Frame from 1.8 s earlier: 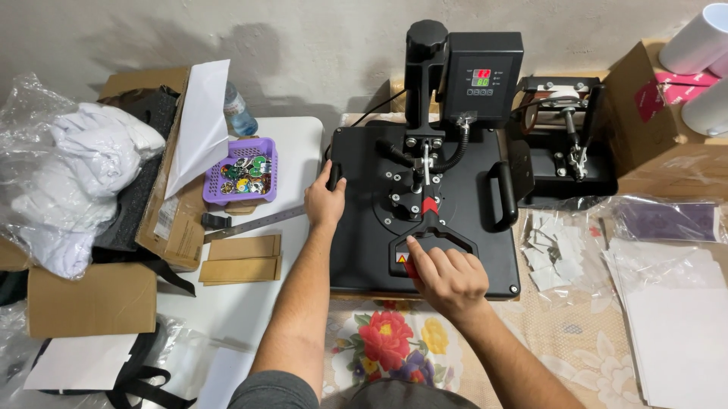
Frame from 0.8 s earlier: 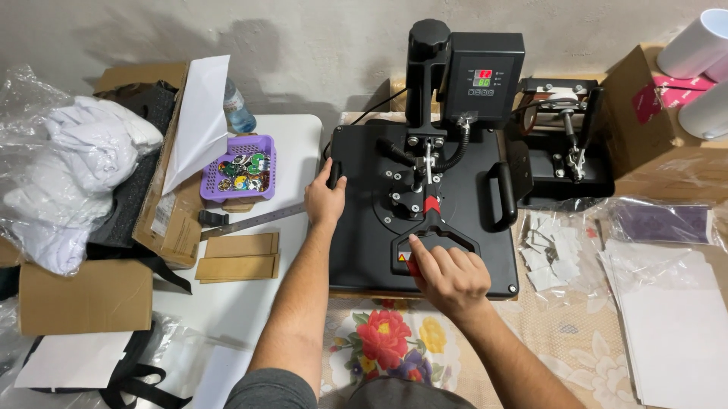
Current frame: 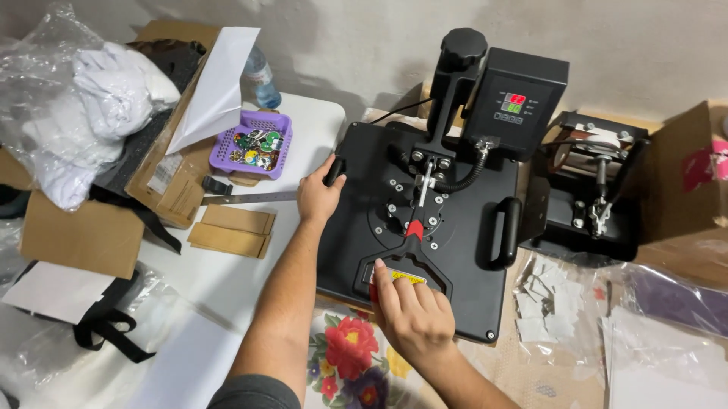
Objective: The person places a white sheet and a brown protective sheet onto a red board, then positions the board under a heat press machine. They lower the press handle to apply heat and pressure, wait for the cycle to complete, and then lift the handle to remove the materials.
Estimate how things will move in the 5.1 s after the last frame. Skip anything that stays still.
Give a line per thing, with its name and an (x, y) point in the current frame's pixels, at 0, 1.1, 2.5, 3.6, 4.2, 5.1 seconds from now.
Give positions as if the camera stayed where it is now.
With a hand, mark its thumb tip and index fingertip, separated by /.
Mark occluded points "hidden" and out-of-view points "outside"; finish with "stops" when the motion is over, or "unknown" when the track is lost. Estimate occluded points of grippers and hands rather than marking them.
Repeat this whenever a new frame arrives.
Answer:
right hand: (381, 275)/(381, 264) (376, 271)/(382, 255) (384, 276)/(391, 261) (383, 288)/(385, 260) (386, 274)/(401, 250) (393, 276)/(396, 251)

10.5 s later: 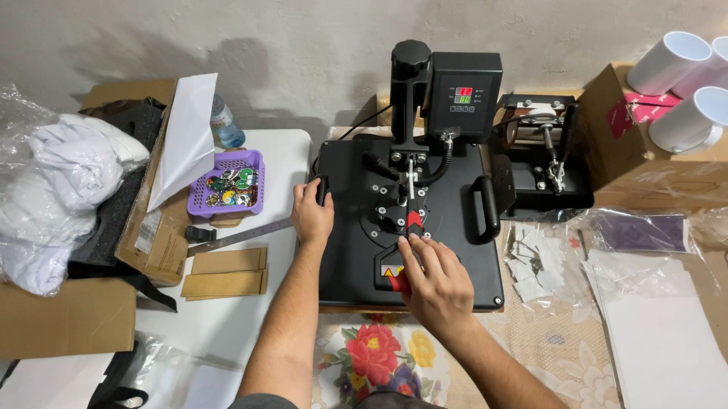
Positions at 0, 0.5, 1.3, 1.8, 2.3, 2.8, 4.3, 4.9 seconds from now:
right hand: (408, 263)/(401, 241) (406, 260)/(401, 240) (406, 264)/(398, 241) (407, 260)/(399, 242) (404, 258)/(397, 243) (389, 266)/(395, 244) (403, 262)/(397, 245) (408, 271)/(398, 241)

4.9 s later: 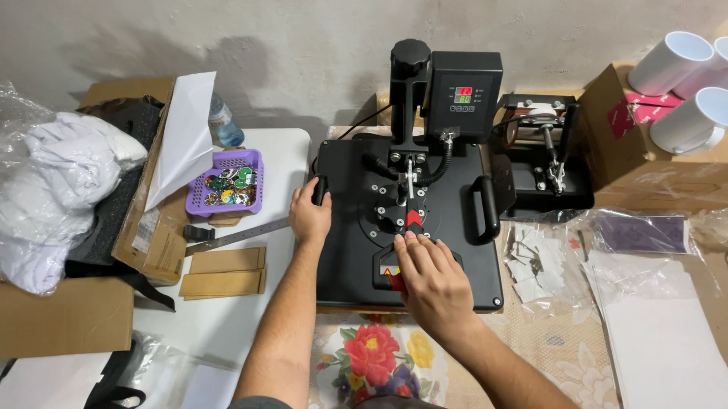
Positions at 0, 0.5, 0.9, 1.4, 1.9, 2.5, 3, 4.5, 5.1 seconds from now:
black swing-away heat press with red-grip lever: (406, 218) (408, 216) (407, 212) (405, 212) (406, 214) (405, 214) (401, 213) (307, 135) (307, 141)
left hand: (326, 195)/(316, 180) (326, 194)/(318, 180) (325, 190)/(316, 176) (323, 187)/(314, 172) (323, 187)/(313, 172) (324, 183)/(315, 169) (321, 178)/(312, 166) (242, 308)/(242, 303) (310, 227)/(308, 230)
right hand: (407, 270)/(398, 240) (413, 274)/(401, 236) (419, 188)/(412, 168) (416, 31)/(429, 33) (409, 37)/(418, 35) (487, 239)/(475, 204) (497, 256)/(477, 221) (268, 202)/(281, 164) (469, 230)/(473, 227)

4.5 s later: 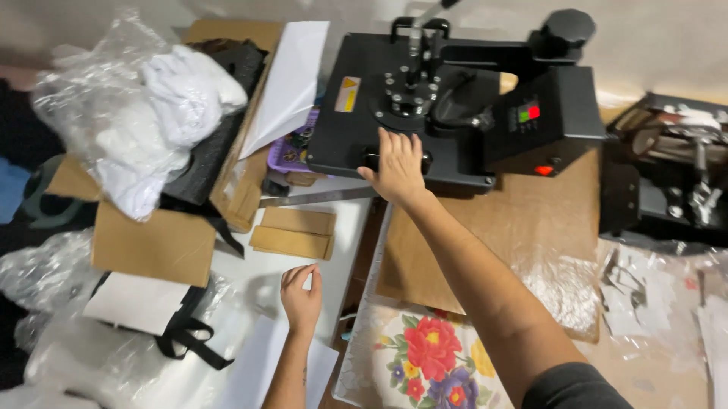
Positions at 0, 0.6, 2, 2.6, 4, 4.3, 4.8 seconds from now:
brown protective sheet: (489, 244) (481, 233) (501, 264) outside (475, 365) stops
white sheet: hidden hidden (532, 177) (532, 177) (461, 215) (456, 217) (397, 260)
left hand: (316, 271)/(317, 267) (389, 203)/(385, 205) (384, 221)/(380, 220) (362, 336)/(360, 334) (388, 217)/(382, 228) (386, 225)/(382, 229) (321, 293)/(319, 293)
right hand: (361, 171)/(383, 132) (574, 241)/(580, 238) (636, 263)/(631, 268) (663, 382)/(654, 394) (533, 239)/(512, 250) (524, 242)/(505, 250) (508, 279)/(495, 280)

